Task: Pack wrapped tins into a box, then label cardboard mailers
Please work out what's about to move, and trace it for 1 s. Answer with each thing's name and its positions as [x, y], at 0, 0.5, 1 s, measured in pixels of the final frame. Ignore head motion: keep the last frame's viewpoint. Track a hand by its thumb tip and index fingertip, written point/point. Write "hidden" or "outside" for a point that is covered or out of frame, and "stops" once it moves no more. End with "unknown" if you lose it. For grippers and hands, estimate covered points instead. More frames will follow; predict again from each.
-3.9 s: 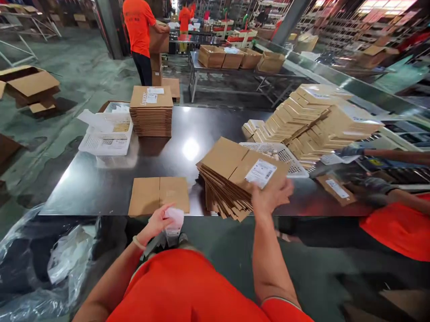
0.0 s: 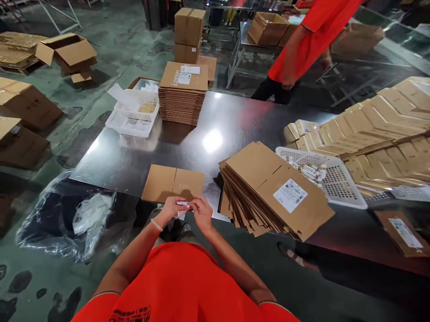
strip of label backing paper: [181, 213] [182, 220] [173, 220]
white shipping label: [183, 205] [188, 187] [189, 187]
left hand: [189, 210]/[187, 204] [187, 231]/[182, 227] [176, 212]/[177, 201]
right hand: [193, 202]/[190, 205] [195, 178]/[196, 171] [204, 187]/[207, 183]

